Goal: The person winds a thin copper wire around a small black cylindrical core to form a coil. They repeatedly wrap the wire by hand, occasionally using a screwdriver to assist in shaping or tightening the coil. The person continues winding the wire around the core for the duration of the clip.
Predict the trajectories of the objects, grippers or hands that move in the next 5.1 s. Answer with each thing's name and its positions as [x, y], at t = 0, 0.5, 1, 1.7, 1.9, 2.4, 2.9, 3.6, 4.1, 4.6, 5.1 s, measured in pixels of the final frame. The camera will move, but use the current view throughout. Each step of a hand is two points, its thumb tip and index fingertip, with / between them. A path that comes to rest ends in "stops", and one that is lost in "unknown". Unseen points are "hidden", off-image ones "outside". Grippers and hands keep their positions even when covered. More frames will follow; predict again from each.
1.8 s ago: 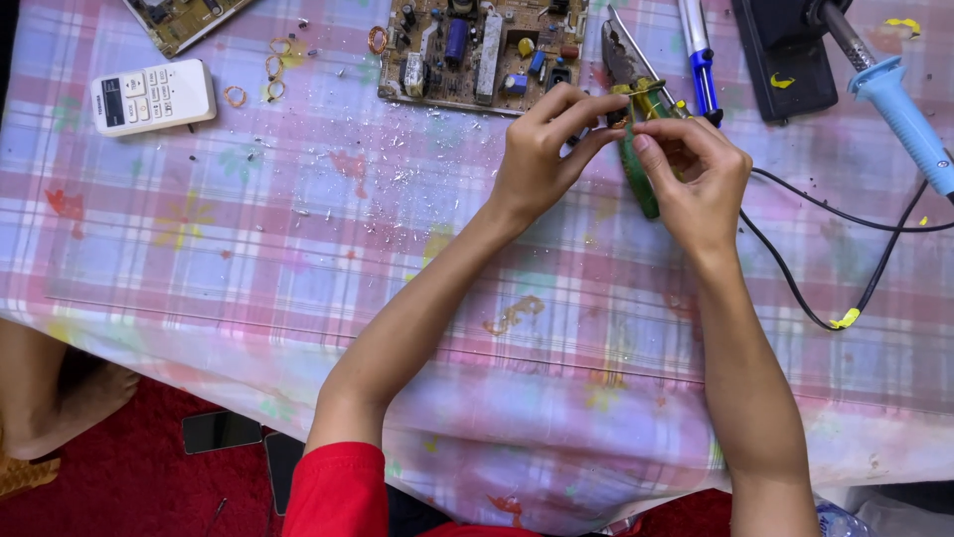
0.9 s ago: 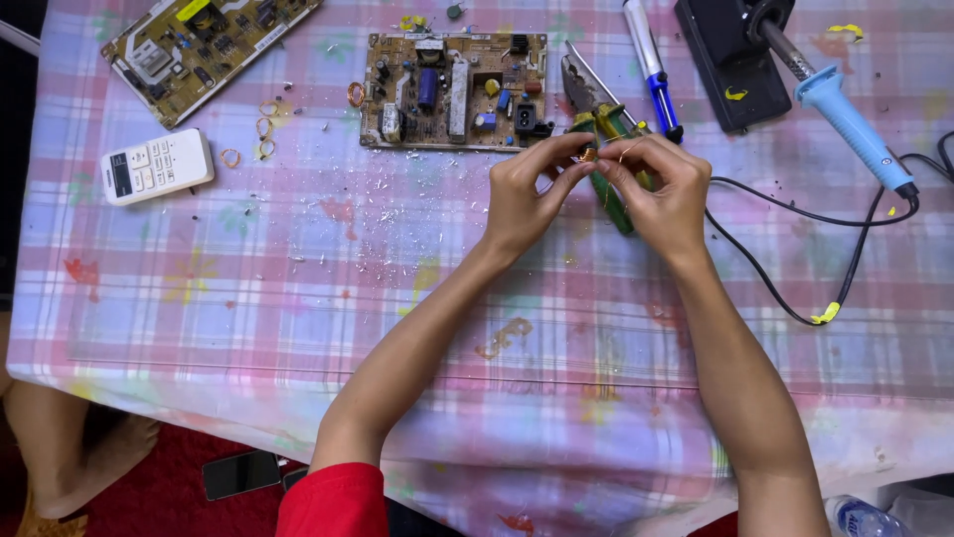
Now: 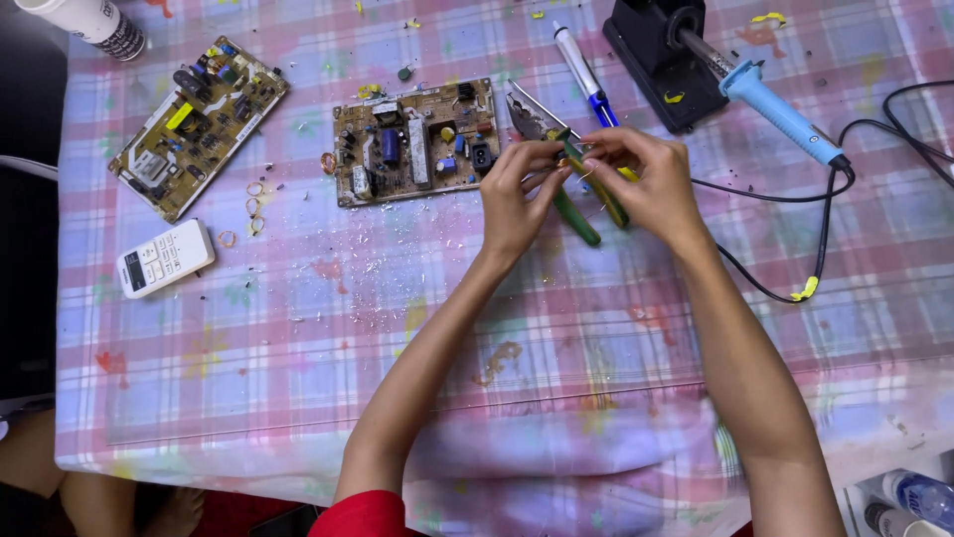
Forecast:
small black core with copper winding: [563, 155] [535, 132] [513, 123] [573, 145] [574, 147] [519, 127] [502, 120] [567, 145] [576, 154] [551, 134] [569, 148]
thin copper wire: [586, 164] [582, 153] [555, 163] [584, 164] [582, 180] [544, 213] [555, 174] [575, 166] [573, 249] [566, 235] [596, 245]
green-handled pliers: [562, 164] [562, 164] [517, 131] [466, 135] stops
left hand: [566, 166]/[562, 144] [539, 136]/[522, 118] [519, 127]/[497, 110] [566, 151]/[569, 135] [568, 154]/[575, 140] [527, 133]/[510, 117] [515, 128]/[492, 110] [571, 158]/[566, 130] [581, 165]/[580, 140] [560, 148]/[547, 120] [577, 161]/[567, 137]
right hand: [588, 163]/[583, 137] [595, 195]/[603, 182] [532, 186]/[547, 166] [611, 129]/[592, 126] [582, 148]/[585, 147] [570, 201]/[593, 223] [570, 185]/[574, 175] [583, 146]/[581, 142] [583, 148]/[595, 134] [576, 149]/[577, 139] [581, 149]/[578, 143]

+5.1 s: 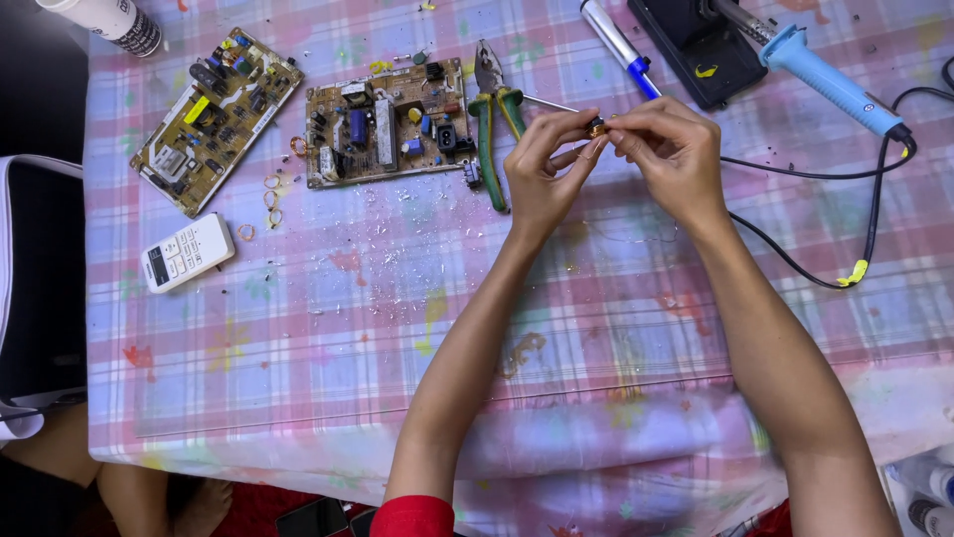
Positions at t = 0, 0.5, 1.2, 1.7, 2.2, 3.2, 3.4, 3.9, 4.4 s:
small black core with copper winding: [596, 128] [607, 134] [595, 130] [576, 128] [587, 147] [545, 117] [552, 119] [525, 114] [538, 125]
thin copper wire: [626, 231] [626, 224] [615, 214] hidden hidden [573, 153] [582, 143] [679, 82] [660, 57]
left hand: [605, 142]/[594, 116] [614, 148]/[607, 124] [596, 136]/[593, 118] [576, 125]/[572, 115] [589, 138]/[587, 135] [553, 122]/[554, 119] [552, 115]/[556, 109] [535, 112]/[525, 99] [556, 126]/[541, 114]
right hand: [610, 129]/[606, 123] [612, 136]/[616, 120] [607, 127]/[606, 116] [583, 150]/[589, 149] [568, 165]/[592, 165] [572, 163]/[591, 130] [577, 158]/[580, 166] [811, 95]/[782, 108] [822, 54]/[795, 98]

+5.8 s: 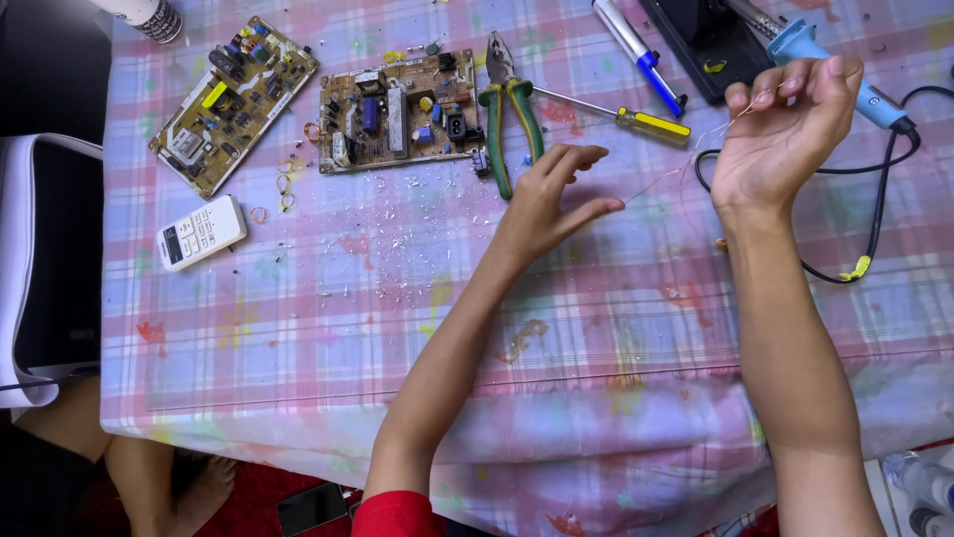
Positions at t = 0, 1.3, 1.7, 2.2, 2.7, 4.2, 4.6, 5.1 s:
small black core with copper winding: [721, 245] [629, 249] [558, 164] [502, 114] [475, 110] [568, 147] [572, 143] [555, 137]
thin copper wire: [701, 142] [691, 108] [684, 116] [653, 91] [609, 177] [615, 214] [638, 197] [632, 191]
left hand: [620, 205]/[606, 154] [636, 238]/[631, 212] [573, 157]/[569, 129] [498, 120]/[512, 101] [458, 117]/[481, 102] [564, 147]/[572, 131] [586, 167]/[576, 131] [564, 149]/[555, 129]
right hand: [829, 63]/[814, 87] [801, 73]/[786, 107] [815, 83]/[797, 108] [707, 78]/[722, 85] [615, 135]/[618, 155] [584, 149]/[583, 144] [589, 151]/[588, 151] [583, 158]/[584, 149]

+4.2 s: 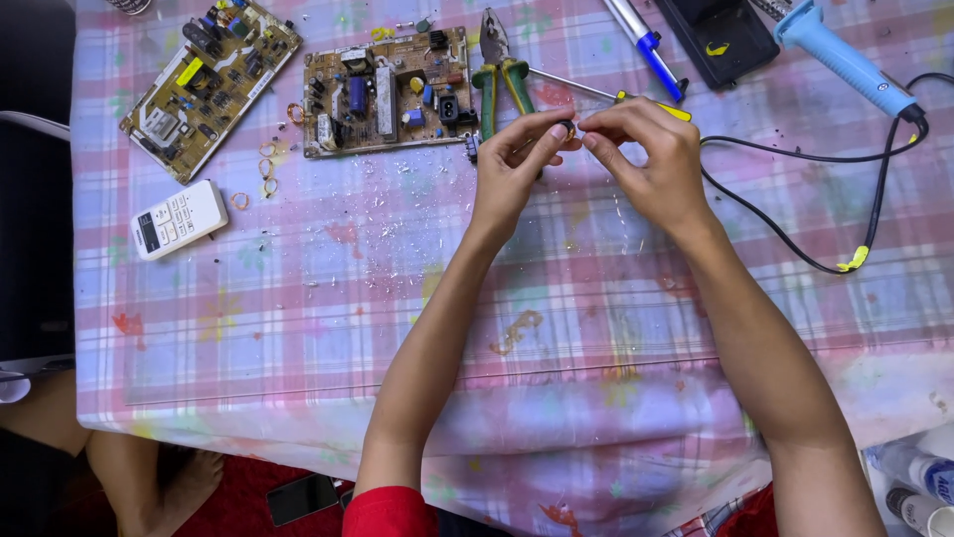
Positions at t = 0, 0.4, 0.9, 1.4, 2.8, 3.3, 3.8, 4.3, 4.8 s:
thin copper wire: [616, 201] [639, 183] [633, 178] [628, 217] [633, 198] [598, 167] [633, 171] [629, 184] [628, 174]
left hand: [564, 130]/[572, 113] [586, 151]/[576, 114] [563, 132]/[554, 111] [585, 148]/[576, 115] [575, 140]/[569, 117] [565, 134]/[556, 109] [576, 145]/[567, 115] [585, 150]/[575, 124] [580, 143]/[568, 116]
right hand: [584, 132]/[583, 127] [589, 135]/[589, 135] [583, 143]/[584, 133] [575, 147]/[575, 146] [591, 133]/[593, 141] [584, 142]/[574, 123] [597, 128]/[601, 108] [601, 122]/[601, 126] [602, 121]/[592, 104]

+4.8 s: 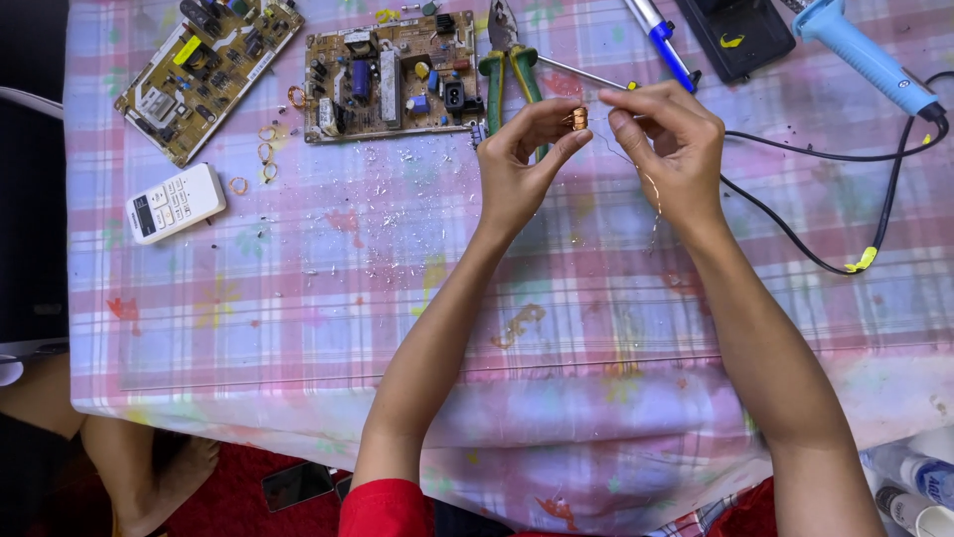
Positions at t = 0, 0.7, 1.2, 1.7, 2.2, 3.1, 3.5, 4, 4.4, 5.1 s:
small black core with copper winding: [578, 119] [575, 126] [591, 121] [561, 111] [492, 84] [428, 90] [537, 104] [558, 116] stops
thin copper wire: [638, 169] [600, 139] [607, 154] [606, 119] [604, 131] [584, 60] [612, 97] [590, 127] [591, 127] [588, 99]
left hand: [591, 135]/[579, 107] [576, 126]/[582, 109] [599, 127]/[594, 105] [571, 118]/[565, 99] [502, 88]/[489, 74] [432, 95]/[419, 84] [541, 109]/[530, 92] [558, 116]/[561, 110] [567, 111]/[569, 102] [562, 111]/[563, 111]
right hand: [614, 112]/[604, 95] [589, 135]/[597, 114] [645, 108]/[627, 122] [646, 93]/[622, 84] [622, 140]/[627, 178] [660, 97]/[633, 71] [629, 109]/[632, 115] [586, 156]/[588, 157] [602, 126]/[597, 130] [589, 142]/[602, 108]

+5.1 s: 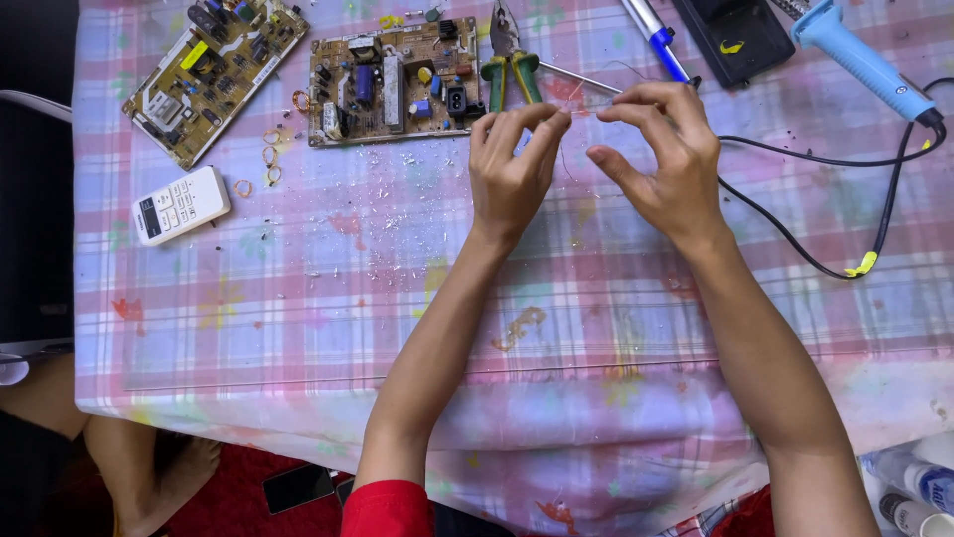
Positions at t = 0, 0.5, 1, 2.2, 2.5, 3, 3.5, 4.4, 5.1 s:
small black core with copper winding: [562, 121] [559, 122] [547, 114] [564, 125] [559, 122] [523, 99] [498, 87] [577, 122] [592, 139]
thin copper wire: [589, 104] [580, 145] [589, 151] [579, 140] [600, 87] [652, 92] [658, 95] [643, 154] [635, 171]
left hand: [563, 117]/[564, 117] [563, 113]/[558, 116] [555, 114]/[543, 108] [570, 117]/[560, 120] [569, 116]/[557, 118] [544, 109]/[523, 90] [495, 97]/[498, 82] [584, 133]/[582, 102] [600, 153]/[595, 130]
right hand: [589, 147]/[602, 114] [594, 162]/[591, 91] [615, 160]/[617, 167] [563, 160]/[594, 84] [622, 132]/[623, 133] [737, 62]/[737, 92] [742, 48]/[751, 92] [604, 128]/[602, 123] [607, 129]/[606, 128]

